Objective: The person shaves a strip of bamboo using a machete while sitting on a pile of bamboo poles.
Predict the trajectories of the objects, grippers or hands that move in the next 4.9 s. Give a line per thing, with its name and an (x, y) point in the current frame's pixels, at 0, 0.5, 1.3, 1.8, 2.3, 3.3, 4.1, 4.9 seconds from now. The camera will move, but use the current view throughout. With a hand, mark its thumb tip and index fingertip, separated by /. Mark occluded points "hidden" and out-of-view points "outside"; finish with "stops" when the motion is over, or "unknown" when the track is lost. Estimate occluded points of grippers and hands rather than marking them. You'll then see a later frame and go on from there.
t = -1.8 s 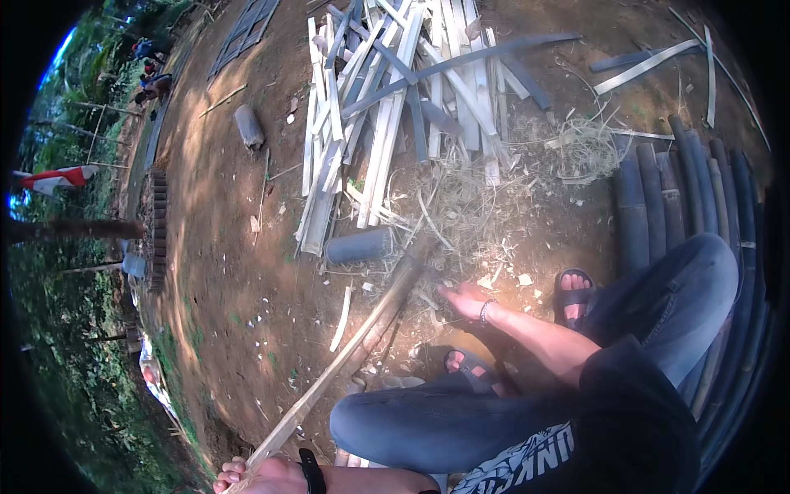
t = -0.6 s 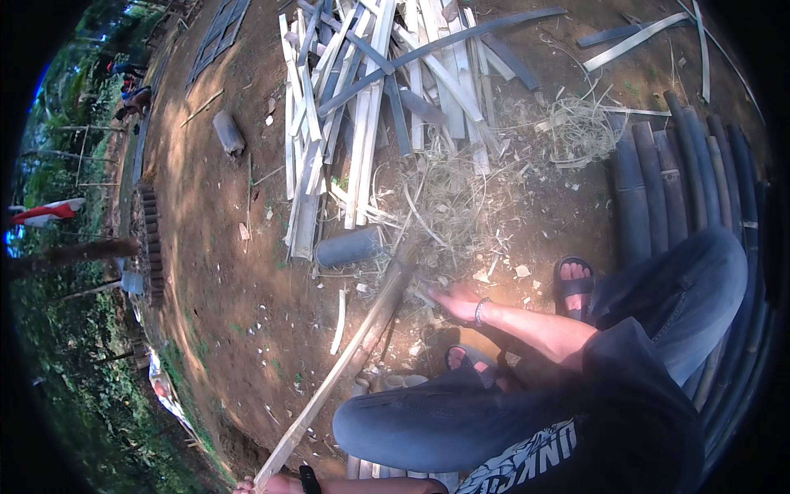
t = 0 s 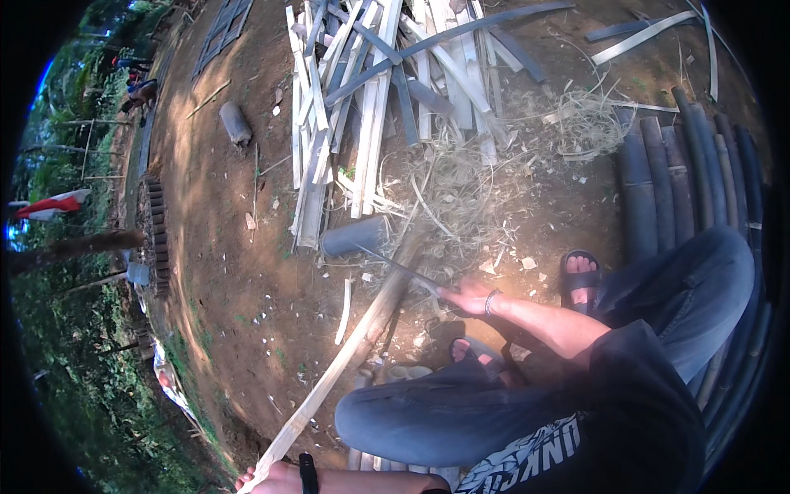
long bamboo strip: (341, 363) (340, 361) (337, 366) (292, 423) (314, 458) outside (360, 451) outside
machete with wooden handle: (417, 278) (412, 280) (431, 228) (426, 89) (399, 202) (374, 236) (420, 187) (378, 257)
left hand: outside/(236, 488) outside/(240, 485) outside/(241, 473) outside outside outside outside outside
right hand: (435, 293)/(465, 305) (431, 287)/(458, 304) (449, 253)/(471, 269) (465, 148)/(499, 153) (427, 246)/(445, 211) (421, 294)/(430, 281) (436, 247)/(453, 231) (444, 308)/(451, 296)

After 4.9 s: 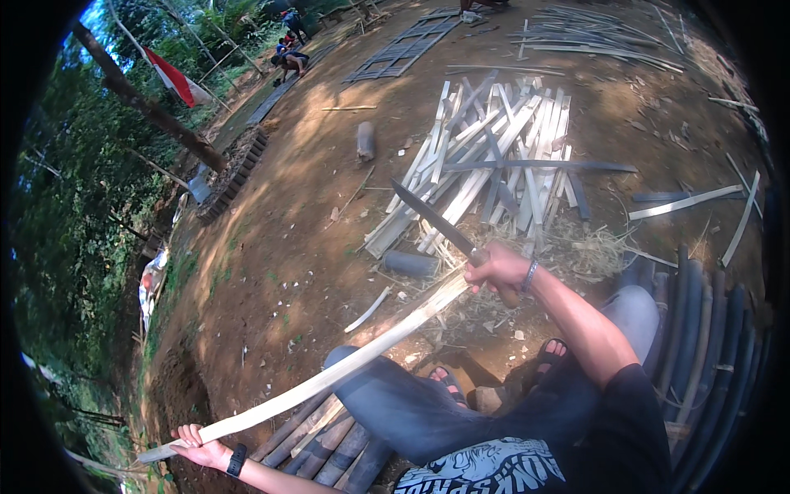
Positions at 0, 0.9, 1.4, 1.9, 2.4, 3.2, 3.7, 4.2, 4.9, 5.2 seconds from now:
long bamboo strip: (315, 384) (299, 418) (301, 414) (274, 392) (248, 347) (260, 291) (241, 322) (235, 343) (273, 319) (274, 318)
machete with wooden handle: (452, 235) (424, 261) (416, 272) (418, 245) (396, 264) (432, 207) (450, 190) (395, 256) (417, 262) (408, 263)
left hand: (169, 444)/(175, 434) outside/(162, 476) (149, 493)/(155, 470) (137, 424)/(157, 421) (129, 333)/(155, 344) (284, 306)/(305, 291) (237, 308)/(268, 314) (226, 331)/(262, 327) (263, 307)/(295, 305) (259, 306)/(292, 308)
right hand: (468, 277)/(473, 275) (454, 311)/(461, 299) (457, 313)/(454, 302) (460, 293)/(462, 280) (441, 318)/(446, 303) (437, 292)/(449, 278) (459, 269)/(469, 262) (431, 308)/(444, 315) (450, 301)/(457, 301) (451, 297)/(457, 299)

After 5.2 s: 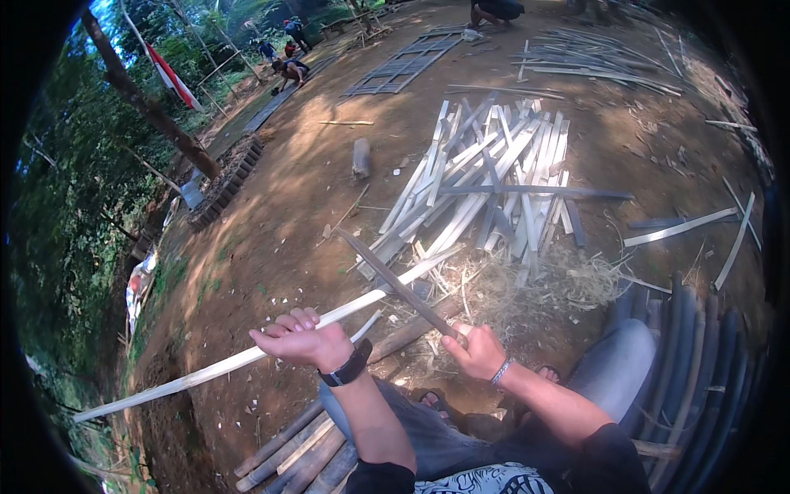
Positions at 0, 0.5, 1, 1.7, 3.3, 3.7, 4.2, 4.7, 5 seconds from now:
long bamboo strip: (269, 348) (278, 352) (274, 363) (277, 406) (305, 412) (306, 411) (304, 411) (306, 410) (306, 401)
machete with wooden handle: (407, 294) (448, 262) (427, 267) (420, 270) (473, 246) (468, 250) (467, 253) (498, 241) (488, 249)
left hand: (253, 335)/(288, 339) (242, 340)/(281, 346) (244, 350)/(284, 365) (259, 397)/(303, 398) (226, 433)/(263, 440) (227, 433)/(262, 439) (229, 420)/(263, 431) (248, 416)/(284, 425) (280, 399)/(313, 407)
right hand: (450, 331)/(456, 331) (463, 312)/(467, 317) (455, 319)/(460, 324) (459, 326)/(464, 332) (483, 320)/(489, 315) (479, 322)/(486, 319) (480, 319)/(488, 321) (487, 308)/(491, 308) (481, 319)/(485, 320)

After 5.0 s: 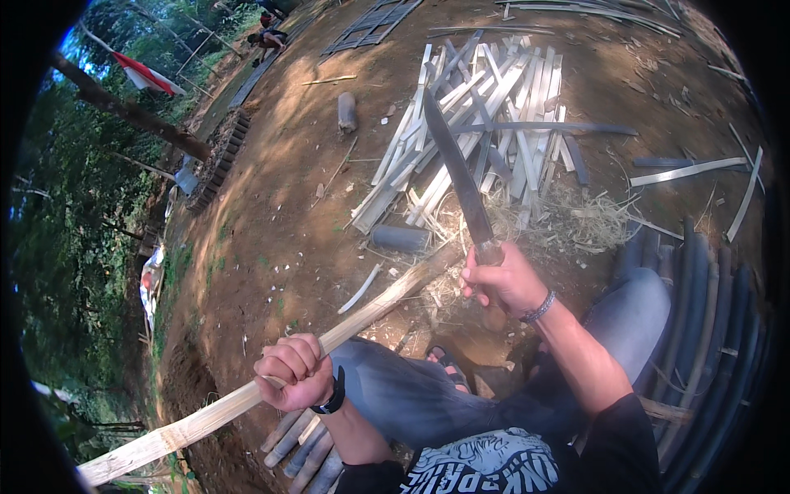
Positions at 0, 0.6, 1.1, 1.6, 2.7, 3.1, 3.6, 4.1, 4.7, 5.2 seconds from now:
long bamboo strip: (281, 377) (235, 383) (270, 392) (271, 385) (292, 361) (358, 330) (274, 373) (283, 367) (288, 350) (283, 358)
machete with wooden handle: (467, 191) (544, 159) (448, 204) (435, 212) (482, 170) (471, 203) (444, 212) (464, 207) (468, 201) (466, 198)
left hand: (253, 379)/(291, 382) (219, 380)/(255, 385) (233, 406)/(270, 402) (239, 395)/(276, 394) (296, 361)/(323, 368) (286, 361)/(310, 366) (223, 390)/(261, 390) (210, 385)/(246, 391) (220, 357)/(251, 371) (218, 367)/(252, 381)
right hand: (466, 272)/(470, 272) (523, 214)/(535, 227) (456, 278)/(462, 270) (458, 288)/(471, 283) (485, 237)/(504, 235) (471, 268)/(480, 264) (464, 289)/(476, 276) (471, 279)/(489, 275) (475, 284)/(484, 268) (468, 277)/(477, 269)

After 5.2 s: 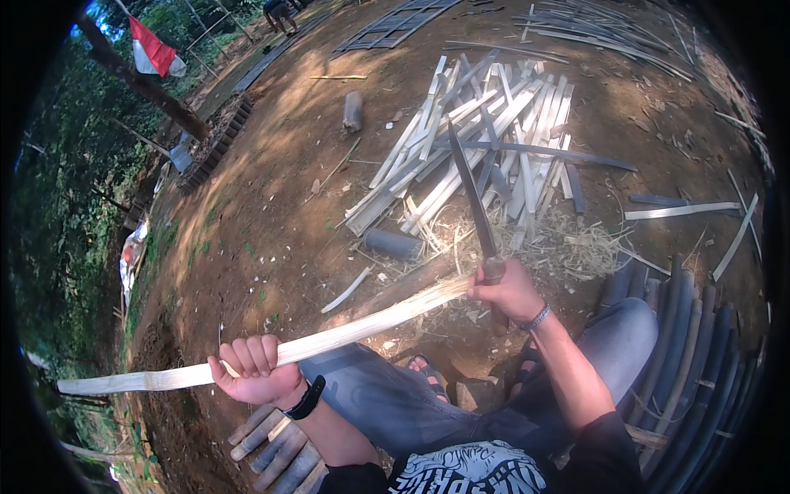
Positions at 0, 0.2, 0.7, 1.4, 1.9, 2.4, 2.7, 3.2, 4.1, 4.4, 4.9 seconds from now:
long bamboo strip: (279, 354) (268, 352) (269, 285) (291, 251) (298, 255) (299, 255) (296, 259) (292, 255) (296, 254) (288, 257) (236, 228)
machete with wooden handle: (478, 212) (471, 219) (470, 262) (450, 289) (431, 296) (440, 288) (433, 293) (429, 290) (441, 277) (436, 288) (472, 219)
left hand: (206, 357)/(241, 375) (208, 355)/(241, 371) (314, 265)/(332, 281) (350, 249)/(349, 240) (250, 239)/(275, 257) (241, 234)/(261, 249) (240, 240)/(261, 255) (243, 239)/(266, 256) (252, 237)/(277, 255) (251, 245)/(277, 261) (236, 219)/(269, 232)
right hand: (471, 289)/(480, 283) (469, 283)/(478, 282) (479, 294)/(494, 301) (451, 315)/(465, 327) (430, 317)/(444, 333) (444, 300)/(450, 325) (437, 305)/(446, 329) (435, 301)/(441, 325) (442, 293)/(446, 316) (439, 301)/(443, 326) (457, 249)/(479, 256)

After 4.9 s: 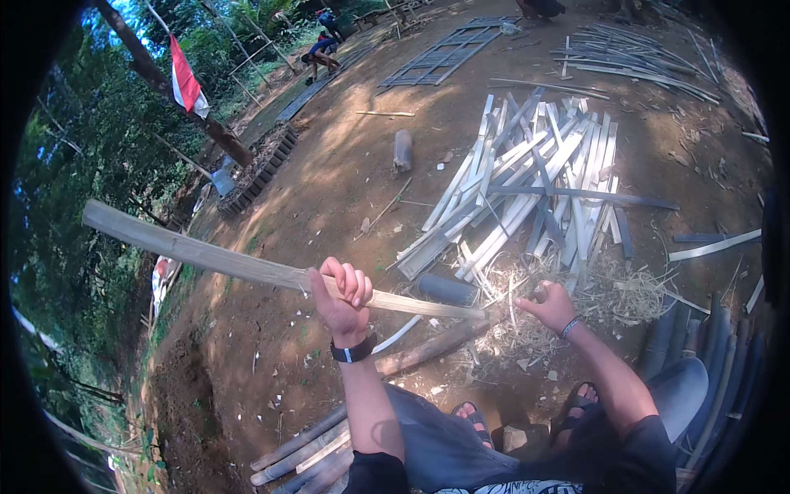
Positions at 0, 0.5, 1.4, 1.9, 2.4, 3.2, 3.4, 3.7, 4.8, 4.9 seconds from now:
long bamboo strip: (302, 279) (413, 185) (521, 208) (545, 172) (550, 162) (595, 142) (617, 145) (631, 143) (345, 376) (347, 384)
machete with wooden handle: (536, 272) (516, 243) (547, 207) (563, 207) (572, 197) (617, 185) (636, 185) (647, 173) (529, 380) (547, 373)
left hand: (303, 270)/(339, 285) (304, 92)/(359, 101) (537, 350)/(537, 339) (523, 363)/(509, 350) (534, 369)/(516, 345) (535, 399)/(528, 383) (539, 399)/(531, 381) (553, 406)/(542, 385) (275, 379)/(307, 396) (281, 385)/(312, 401)
right hand: (520, 302)/(540, 308) (526, 320)/(530, 320) (526, 267)/(529, 270) (543, 256)/(543, 256) (553, 258)/(550, 253) (611, 221)/(578, 215) (625, 226)/(595, 213) (625, 221)/(604, 207) (522, 398)/(525, 406) (537, 392)/(539, 400)

